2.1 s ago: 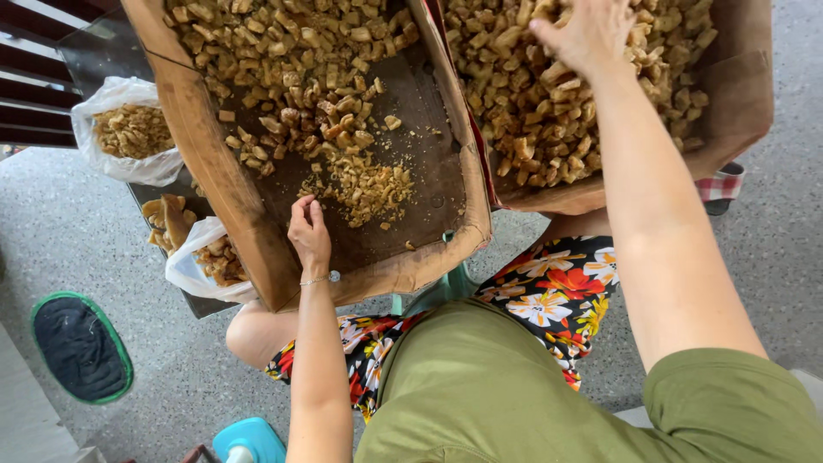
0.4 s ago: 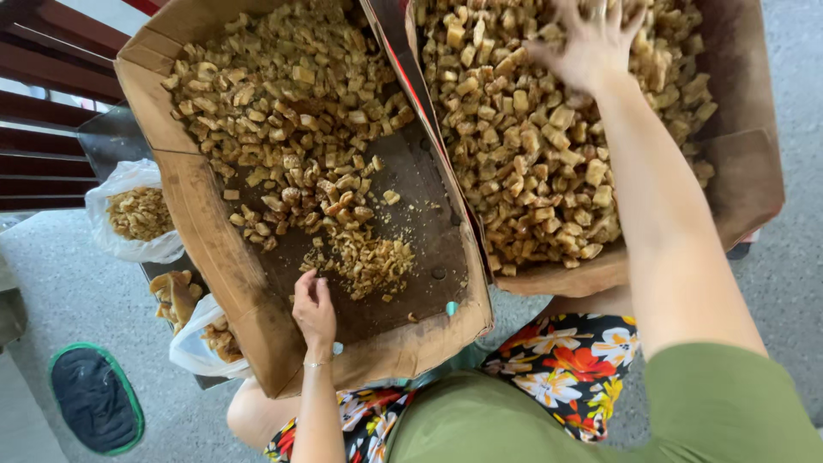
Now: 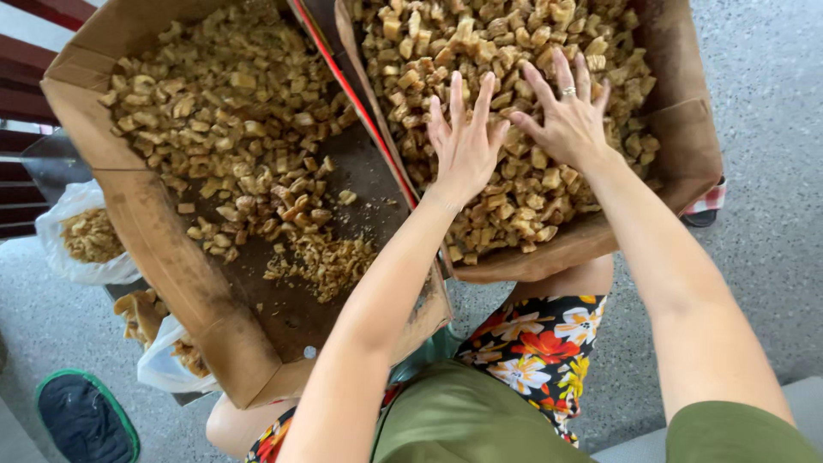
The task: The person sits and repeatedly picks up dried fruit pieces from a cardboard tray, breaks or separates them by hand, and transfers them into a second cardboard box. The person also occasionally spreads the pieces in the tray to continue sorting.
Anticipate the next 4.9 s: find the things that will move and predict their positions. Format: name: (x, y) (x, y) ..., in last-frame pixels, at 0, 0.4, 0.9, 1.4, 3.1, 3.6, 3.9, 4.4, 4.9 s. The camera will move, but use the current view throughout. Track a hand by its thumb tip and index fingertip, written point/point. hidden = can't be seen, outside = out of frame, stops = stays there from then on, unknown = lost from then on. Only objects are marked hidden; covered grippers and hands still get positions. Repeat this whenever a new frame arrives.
left hand: (502, 122)/(487, 76) (502, 35)/outside outside (488, 18)/outside (234, 241)/(230, 227) unknown
right hand: (511, 111)/(526, 59) (499, 40)/(501, 5) unknown

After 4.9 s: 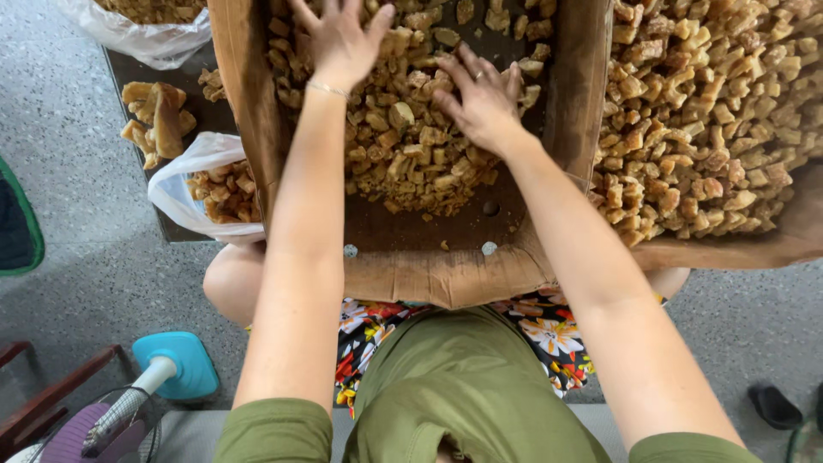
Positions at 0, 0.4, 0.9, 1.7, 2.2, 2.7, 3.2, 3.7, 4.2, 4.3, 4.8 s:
pale dried fruit cube: (401, 114) (401, 114) (395, 200) hidden hidden hidden hidden hidden hidden hidden hidden
clump of golden dried fruit pieces: hidden hidden hidden hidden hidden (422, 200) (425, 206) (417, 210) (425, 218) (427, 218) (441, 226)
left hand: (398, 20)/outside (389, 131)/(381, 97) (395, 227)/(390, 196) (222, 222)/(218, 194) (407, 167)/(404, 139) (392, 206)/(408, 191) (415, 209)/(406, 191) (406, 210)/(403, 189) (412, 216)/(418, 203) (413, 217)/(419, 204) (423, 226)/(432, 216)
right hand: (439, 93)/(445, 58) (456, 176)/(463, 141) (447, 225)/(443, 177) (472, 201)/(474, 178) (475, 197)/(472, 187) (476, 190)/(475, 176) (442, 207)/(440, 193) (444, 214)/(435, 200) (444, 203)/(433, 199) (450, 200)/(438, 203) (457, 193)/(451, 207)

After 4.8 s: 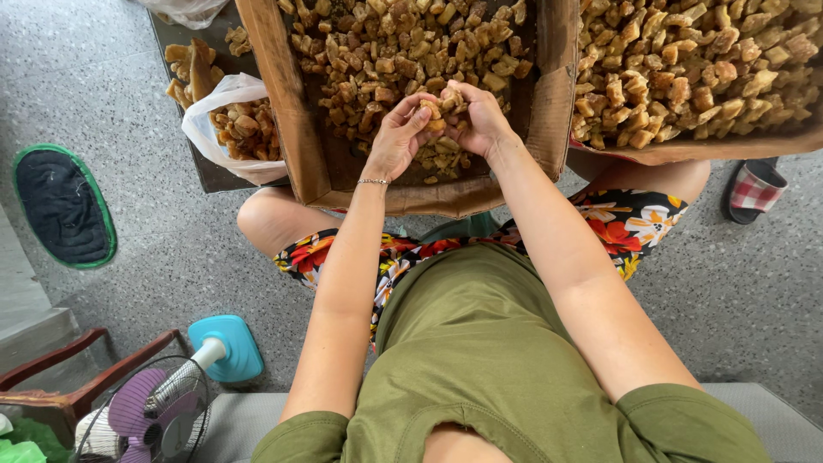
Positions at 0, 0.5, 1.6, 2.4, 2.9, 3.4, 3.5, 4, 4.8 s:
clump of golden dried fruit pieces: (441, 112) (429, 108) (432, 103) (433, 111) (419, 107) (424, 106) (425, 107) (458, 111) (417, 114)
left hand: (422, 108)/(431, 98) (415, 98)/(412, 92) (427, 106)/(428, 102) (408, 108)/(416, 92) (402, 101)/(409, 94) (410, 97)/(419, 106) (405, 98)/(417, 106) (436, 98)/(441, 89) (389, 95)/(415, 100)
right hand: (455, 79)/(450, 93) (444, 79)/(435, 91) (441, 85)/(441, 90) (463, 65)/(450, 83) (434, 85)/(424, 91) (435, 87)/(424, 94) (439, 85)/(425, 94) (473, 63)/(444, 74) (417, 105)/(412, 97)

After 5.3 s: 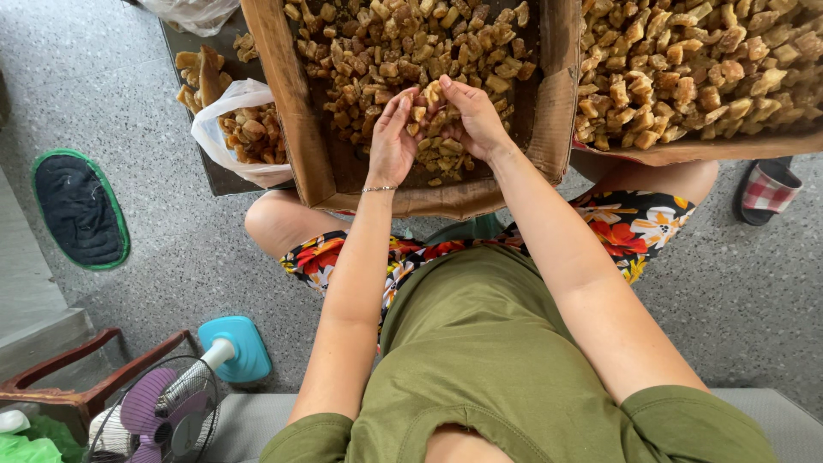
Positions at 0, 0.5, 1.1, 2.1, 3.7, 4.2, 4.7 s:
bunch of yellow-brown dried fruit pieces: hidden hidden hidden hidden (501, 86) (470, 32) (423, 92)
left hand: (403, 101)/(413, 91) (418, 105)/(423, 105) (419, 96)/(426, 94) (415, 98)/(414, 75) (390, 105)/(385, 90) (402, 104)/(398, 88) (408, 96)/(408, 77)
right hand: (446, 80)/(434, 96) (439, 88)/(434, 98) (465, 74)/(449, 86) (437, 90)/(426, 93) (555, 4)/outside (479, 40)/(478, 16) (440, 93)/(426, 79)

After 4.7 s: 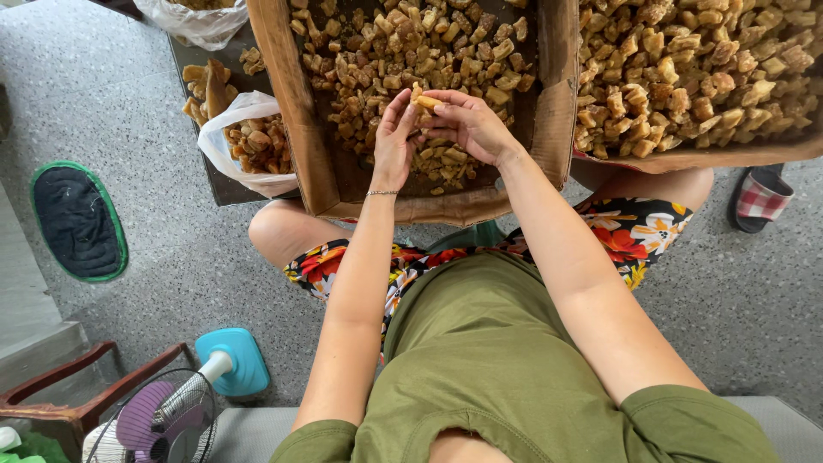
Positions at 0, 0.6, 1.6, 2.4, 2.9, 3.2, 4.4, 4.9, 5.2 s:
bunch of yellow-brown dried fruit pieces: (424, 103) (424, 110) (429, 119) (447, 114) (425, 115) (427, 109) (430, 117) (436, 120) (458, 111)
left hand: (410, 107)/(409, 89) (415, 111)/(414, 99) (425, 115)/(424, 109) (421, 113)/(430, 91) (407, 112)/(415, 105) (412, 118)/(412, 100) (408, 115)/(419, 110) (399, 112)/(412, 110) (436, 118)/(440, 93)
right hand: (441, 104)/(427, 91) (436, 105)/(428, 97) (429, 121)/(431, 110) (475, 72)/(471, 100) (436, 105)/(425, 100) (440, 102)/(428, 95) (438, 105)/(437, 115) (449, 95)/(433, 99) (484, 66)/(442, 82)

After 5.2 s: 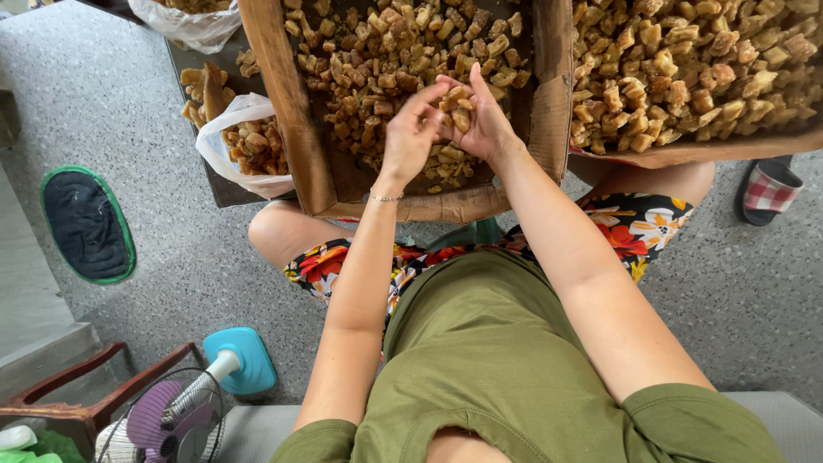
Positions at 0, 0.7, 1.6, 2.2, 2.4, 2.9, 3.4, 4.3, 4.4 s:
bunch of yellow-brown dried fruit pieces: (457, 108) (686, 17) hidden hidden hidden hidden hidden hidden hidden
handful of dried fruit pieces: hidden hidden (411, 93) (443, 93) (448, 93) (458, 96) (450, 97) (474, 85) (471, 87)
left hand: (434, 115)/(438, 90) (402, 111)/(394, 93) (402, 87)/(411, 72) (409, 84)/(416, 69) (369, 87)/(371, 72) (391, 89)/(397, 66) (390, 71)/(402, 66) (426, 107)/(427, 73) (423, 104)/(423, 75)
right hand: (482, 62)/(440, 78) outside (459, 75)/(438, 81) (481, 63)/(440, 69) (483, 62)/(442, 66) (490, 65)/(461, 69) (489, 62)/(454, 72) (498, 60)/(479, 55) (489, 62)/(476, 57)

